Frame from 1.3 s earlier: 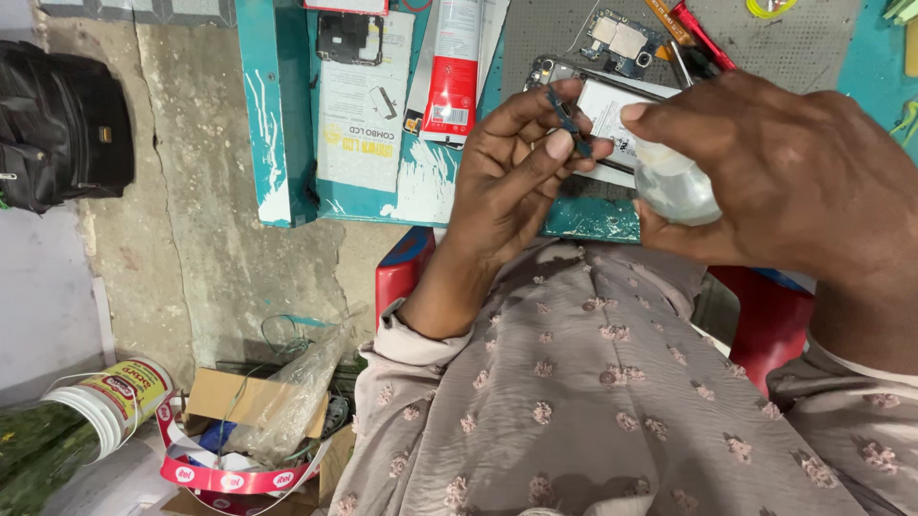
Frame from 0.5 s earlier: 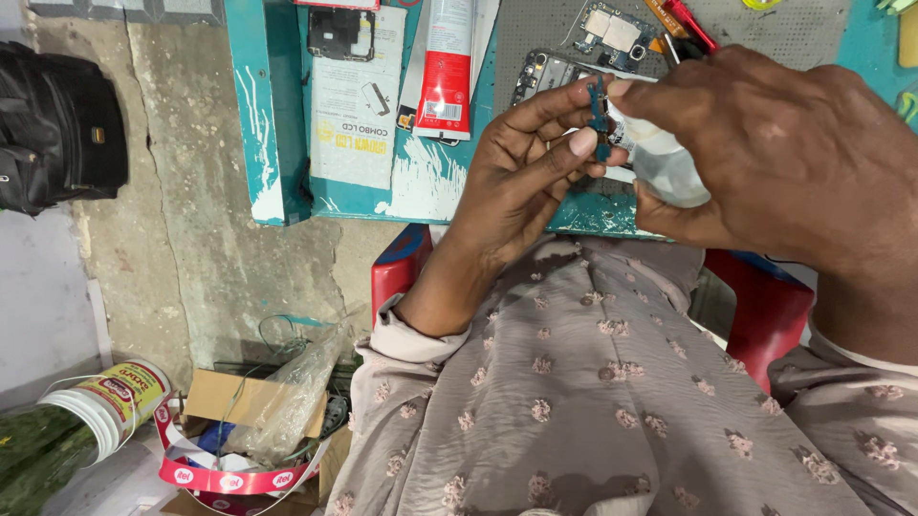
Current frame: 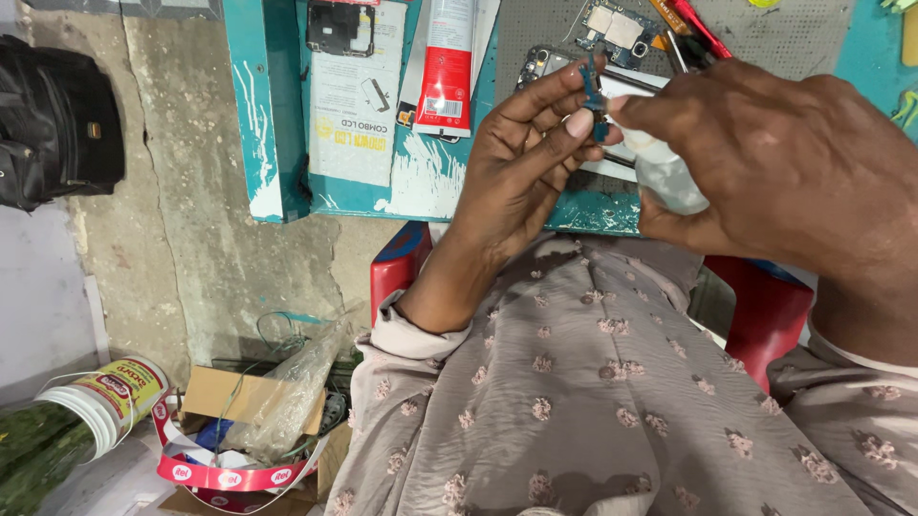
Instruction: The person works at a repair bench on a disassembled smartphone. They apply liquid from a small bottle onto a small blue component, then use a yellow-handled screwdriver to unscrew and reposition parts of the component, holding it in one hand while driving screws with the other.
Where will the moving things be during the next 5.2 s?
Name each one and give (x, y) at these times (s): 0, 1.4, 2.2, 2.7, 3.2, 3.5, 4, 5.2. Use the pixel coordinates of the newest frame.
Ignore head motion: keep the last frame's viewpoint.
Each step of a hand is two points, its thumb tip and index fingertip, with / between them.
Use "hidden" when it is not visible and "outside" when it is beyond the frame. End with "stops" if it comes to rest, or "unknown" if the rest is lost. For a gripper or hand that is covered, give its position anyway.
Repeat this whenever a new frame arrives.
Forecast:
small blue circuit board: (594, 100) (533, 150) (594, 116) (579, 101) (580, 98) (571, 129) (606, 160) (607, 190)
clear plastic bottle: (667, 171) outside stops
green and black brush: (694, 53) (694, 53) (737, 86) (663, 144) (674, 148) (709, 125) (726, 137) (741, 147)
left hand: (576, 125)/(582, 81) (522, 156)/(521, 142) (583, 128)/(579, 80) (583, 146)/(575, 93) (585, 141)/(574, 102) (555, 128)/(562, 100) (591, 156)/(607, 134) (601, 178)/(609, 160)
right hand: (649, 204)/(636, 99) (745, 12)/outside (697, 137)/(711, 83) (635, 167)/(612, 97) (635, 169)/(614, 103) (672, 150)/(661, 95) (678, 150)/(645, 114) (661, 165)/(653, 132)

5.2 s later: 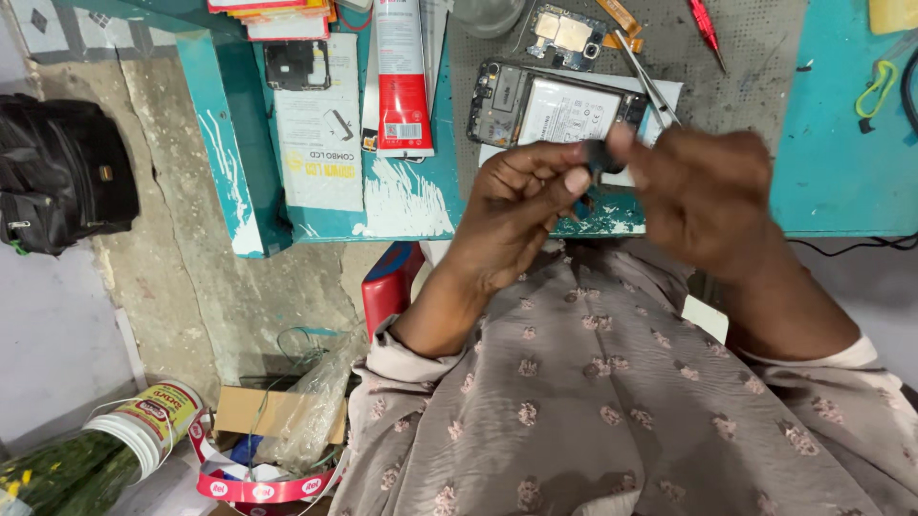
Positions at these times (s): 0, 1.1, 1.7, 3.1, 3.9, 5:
small blue circuit board: (584, 189) (585, 162) (587, 167) (584, 125) (589, 167) (587, 158)
green and black brush: (667, 161) (672, 152) (667, 149) (643, 150) (685, 115) (725, 110)
left hand: (577, 178)/(583, 159) (569, 153)/(585, 128) (570, 162)/(586, 137) (583, 165)/(572, 121) (569, 181)/(552, 89) (577, 180)/(526, 81)
right hand: (634, 160)/(616, 131) (623, 135)/(626, 122) (626, 128)/(621, 111) (593, 151)/(610, 140) (628, 181)/(632, 168) (633, 169)/(640, 151)

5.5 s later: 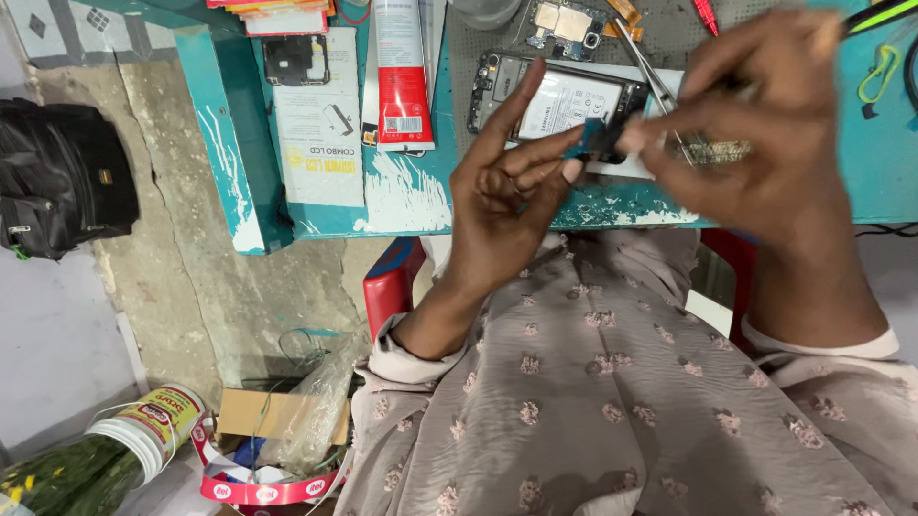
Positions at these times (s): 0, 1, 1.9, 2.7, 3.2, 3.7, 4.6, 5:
small blue circuit board: (587, 140) (571, 118) (594, 168) (591, 164) (601, 158) (610, 162) (593, 196) (522, 169)
green and black brush: (753, 83) (737, 91) (705, 140) (700, 135) (714, 110) (690, 135) (803, 46) (813, 57)
left hand: (571, 169)/(530, 85) (559, 129)/(561, 107) (573, 166)/(587, 154) (568, 166)/(581, 139) (578, 159)/(591, 136) (590, 158)/(606, 140) (576, 188)/(587, 175) (512, 169)/(510, 150)
right hand: (642, 146)/(656, 124) (613, 156)/(620, 146) (644, 149)/(670, 123) (632, 138)/(660, 120) (641, 124)/(675, 104) (634, 137)/(655, 118) (778, 40)/(784, 30) (740, 81)/(743, 64)

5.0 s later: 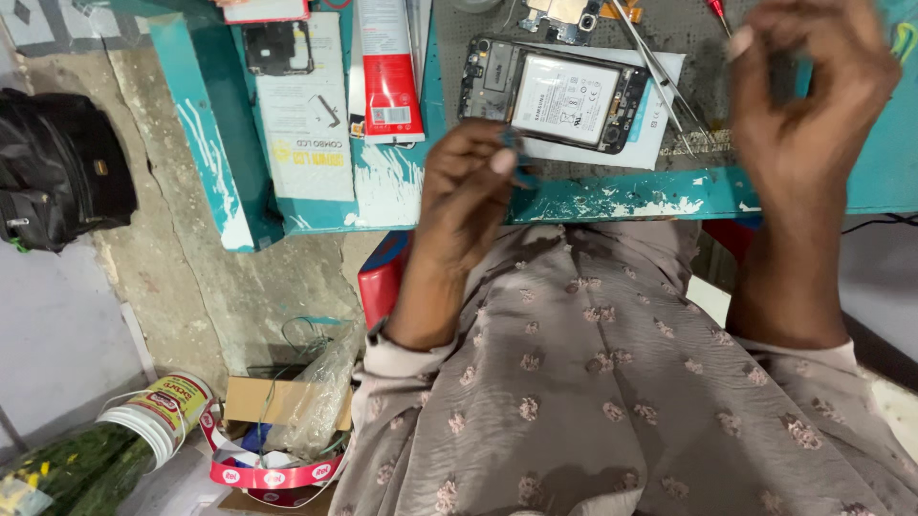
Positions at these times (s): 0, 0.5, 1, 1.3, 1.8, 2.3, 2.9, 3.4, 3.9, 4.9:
small blue circuit board: (516, 159) (534, 188) (561, 129) (567, 57) stops
green and black brush: (825, 36) (846, 49) stops
disassembled smartphone: (551, 95) (551, 95) (551, 95) (551, 95) (551, 95) (551, 95) (537, 58) stops
white and blue paper packet: (577, 106) (577, 106) (577, 106) (577, 106) (577, 106) (577, 106) (569, 68) (569, 53) stops
metal tweezers: (660, 77) (695, 57) (740, 29) stops
left hand: (507, 158)/(504, 138) (524, 194)/(522, 180) (547, 142)/(536, 107) (542, 146)/(527, 113) (669, 346)/(675, 214) (543, 167)/(513, 116) (542, 126)/(507, 82) (587, 161)/(564, 110) (631, 217)/(628, 184) (721, 182)/(724, 164)
right hand: (746, 62)/(749, 43) (719, 101)/(706, 80) (566, 175)/(597, 141) (650, 158)/(650, 155) (682, 204)/(551, 124) (594, 174)/(666, 85) (609, 116)/(656, 63) outside (913, 148)/outside (728, 162)/(764, 153)

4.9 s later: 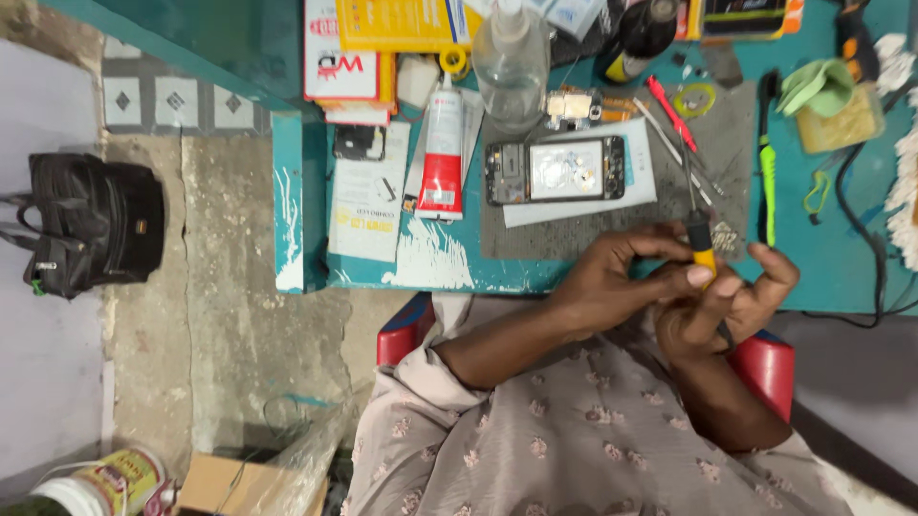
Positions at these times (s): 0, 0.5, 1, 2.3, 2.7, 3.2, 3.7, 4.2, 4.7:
small blue circuit board: (579, 168) (579, 168) (579, 179) (608, 212) (612, 209) stops
yellow and black soldering iron: (701, 244) (752, 233) (757, 233) (674, 298) (664, 295) (665, 298) (672, 299) (670, 299) (684, 299)
left hand: (701, 281)/(703, 268) (598, 199)/(549, 159) (582, 196)/(563, 182) (585, 231)/(576, 220) (584, 234)/(582, 210) (584, 237)/(578, 209) (583, 237)/(577, 218) (582, 236)/(574, 216) (581, 238)/(572, 211)
right hand: (705, 266)/(734, 261) (761, 272)/(774, 233) (748, 277)/(777, 231) (669, 314)/(682, 275) (664, 308)/(664, 279) (656, 307)/(656, 293) (663, 306)/(679, 283) (650, 302)/(668, 294) (669, 312)/(688, 295)

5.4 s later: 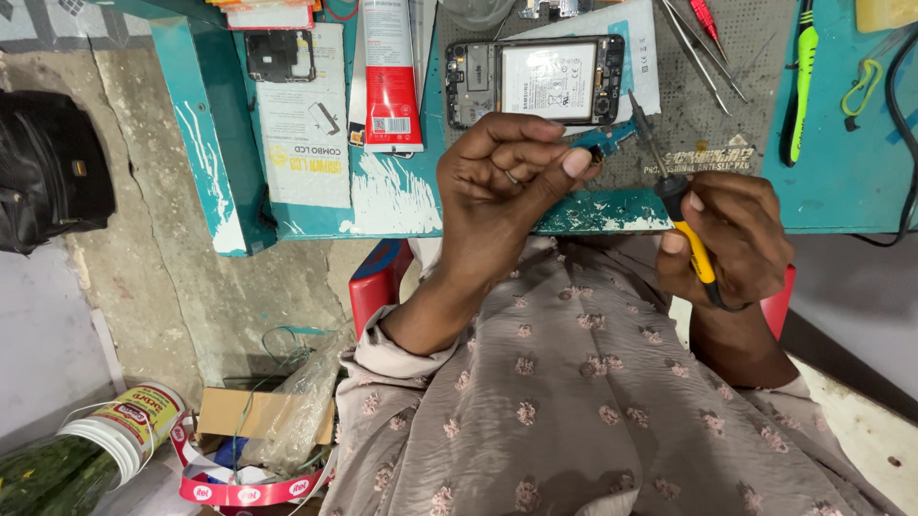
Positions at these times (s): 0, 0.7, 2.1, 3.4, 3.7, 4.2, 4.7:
yellow and black soldering iron: (680, 214) (658, 222) (667, 232) (658, 226) (654, 233) (664, 225) (677, 220)
left hand: (571, 160)/(558, 140) (577, 161)/(555, 131) (566, 149)/(540, 91) (562, 144)/(538, 81) (560, 145)/(536, 82) (572, 155)/(549, 91) (575, 156)/(548, 87)
right hand: (669, 229)/(686, 206) (646, 229)/(664, 214) (675, 253)/(679, 220) (650, 238)/(660, 222) (640, 237)/(645, 238) (660, 242)/(671, 212) (684, 238)/(682, 205)

